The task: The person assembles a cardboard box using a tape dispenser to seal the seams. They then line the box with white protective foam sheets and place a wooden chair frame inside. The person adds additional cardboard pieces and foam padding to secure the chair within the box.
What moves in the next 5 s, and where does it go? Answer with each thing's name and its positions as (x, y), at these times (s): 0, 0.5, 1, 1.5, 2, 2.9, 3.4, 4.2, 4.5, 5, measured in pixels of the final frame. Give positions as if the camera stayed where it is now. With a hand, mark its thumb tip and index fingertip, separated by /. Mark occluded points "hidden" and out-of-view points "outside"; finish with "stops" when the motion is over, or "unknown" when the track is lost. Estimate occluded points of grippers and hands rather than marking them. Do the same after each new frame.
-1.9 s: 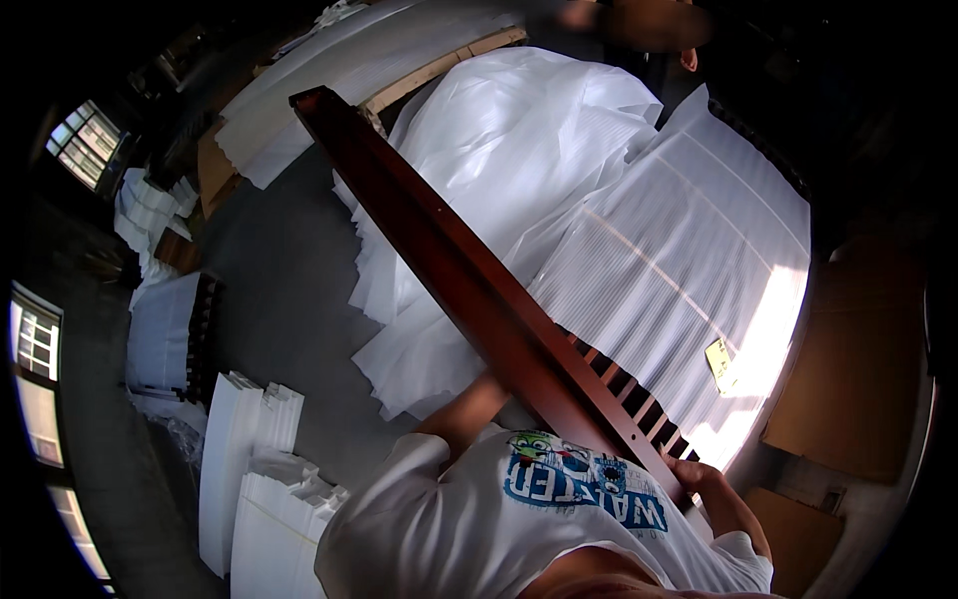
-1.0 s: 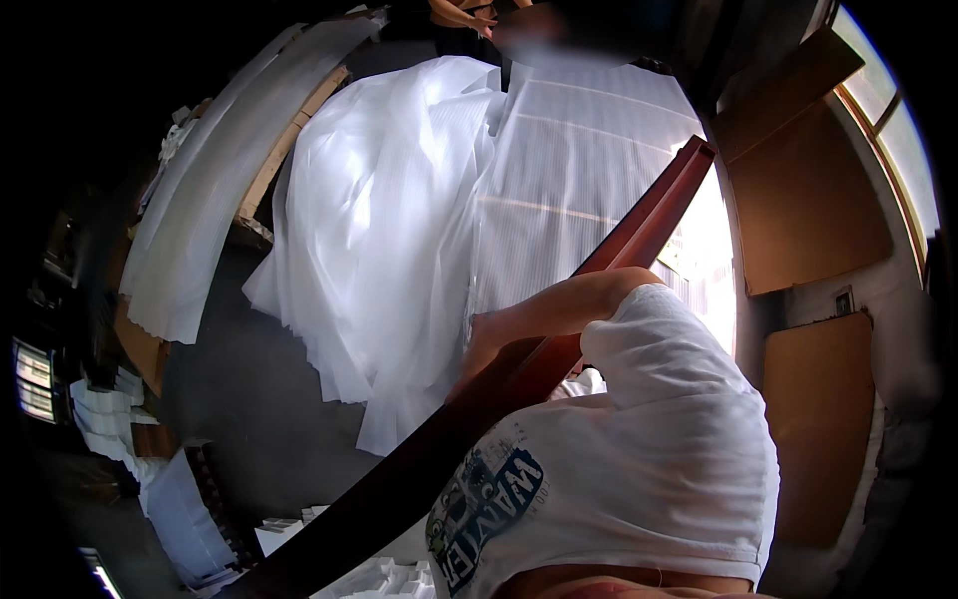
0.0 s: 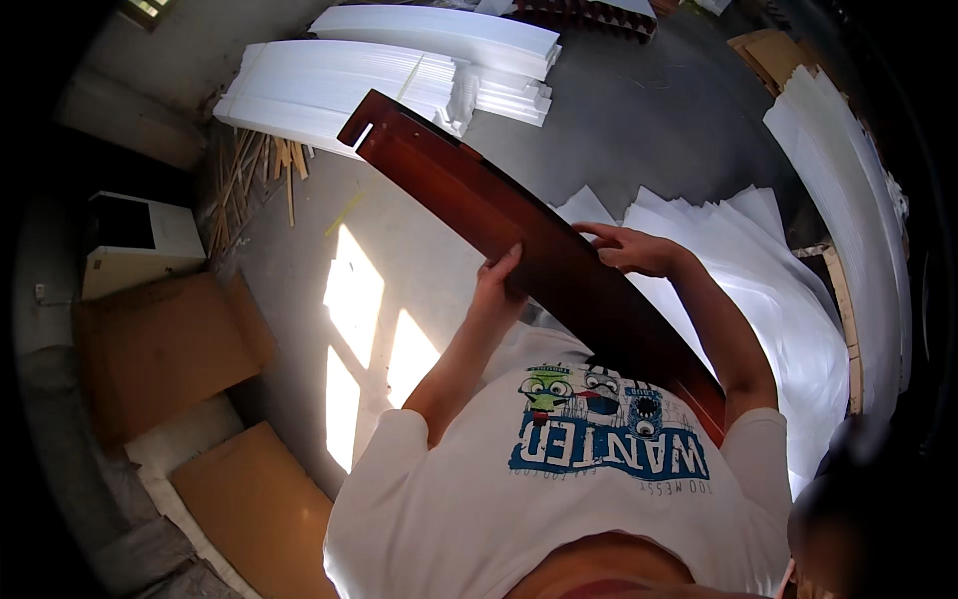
long red-brown wooden rail: (629, 332) (664, 393) (727, 342) (815, 262) (853, 224) (862, 161) (855, 149) (859, 143) (862, 157) (886, 184)
left hand: (511, 249)/(520, 233) (413, 205)/(447, 218) (636, 140)/(630, 147) (759, 103)/(758, 105) (821, 98)/(819, 99) (834, 75)/(833, 75) (828, 72)/(827, 72) (831, 69)/(831, 73) (823, 72)/(823, 77) (803, 53)/(802, 59)
right hand: (600, 268)/(587, 248) (642, 348)/(628, 305) (726, 240)/(727, 224) (705, 113)/(703, 115) (737, 43)/(736, 45) (754, 49)/(753, 50) (758, 54)/(755, 54) (754, 51)/(751, 50) (757, 52)/(754, 51) (753, 42)/(752, 44)

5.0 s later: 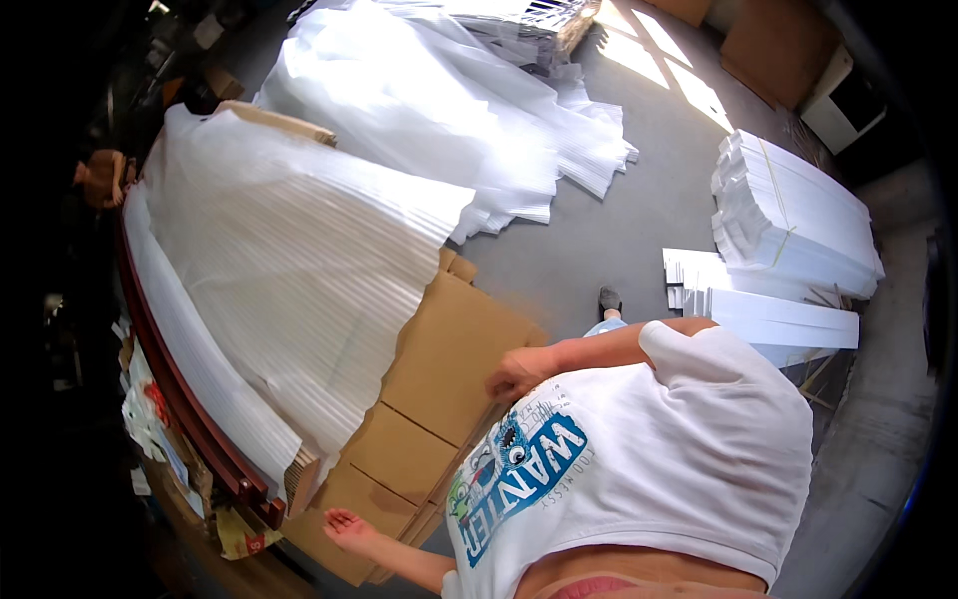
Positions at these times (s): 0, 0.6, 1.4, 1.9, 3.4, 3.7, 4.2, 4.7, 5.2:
clear plastic stretch wrap: (566, 37) (566, 37) (566, 37) (566, 37) (548, 23) (538, 31) (550, 40) (656, 17) (582, 29)
left hand: (323, 525)/(326, 511) (613, 180)/(602, 186) (633, 59)/(623, 61) (588, 36)/(567, 43) (525, 24)/(524, 20) (504, 34)/(497, 29) (568, 62)/(565, 60) (586, 32)/(574, 23) (579, 39)/(576, 36)
right hand: (500, 396)/(498, 396) (661, 172)/(657, 173) (680, 46)/(678, 49) (623, 13)/(617, 12) (538, 24)/(531, 24) (527, 25)/(529, 26) (550, 33)/(547, 34) (707, 24)/(709, 27) (584, 41)/(576, 41)

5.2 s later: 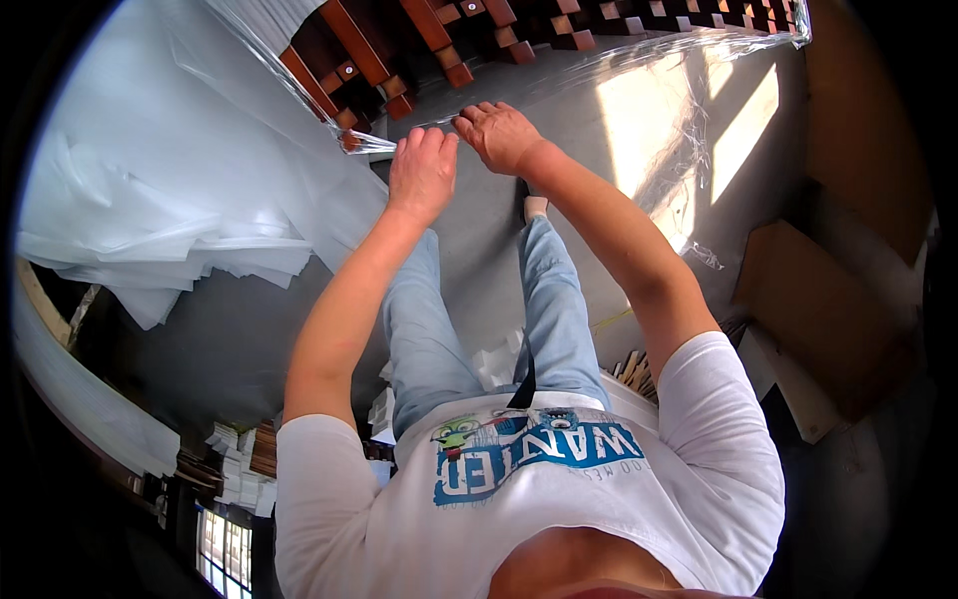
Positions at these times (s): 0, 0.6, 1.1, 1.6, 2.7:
clear plastic stretch wrap: (524, 97) (528, 111) (511, 133) (520, 97) (498, 96)
left hand: (447, 154)/(451, 135) (433, 150)/(446, 135) (440, 159)/(441, 140) (440, 151)/(435, 140) (436, 145)/(423, 106)
right hand: (476, 142)/(463, 123) (543, 343)/(556, 334) (495, 140)/(494, 134) (489, 120)/(476, 104) (490, 101)/(490, 92)

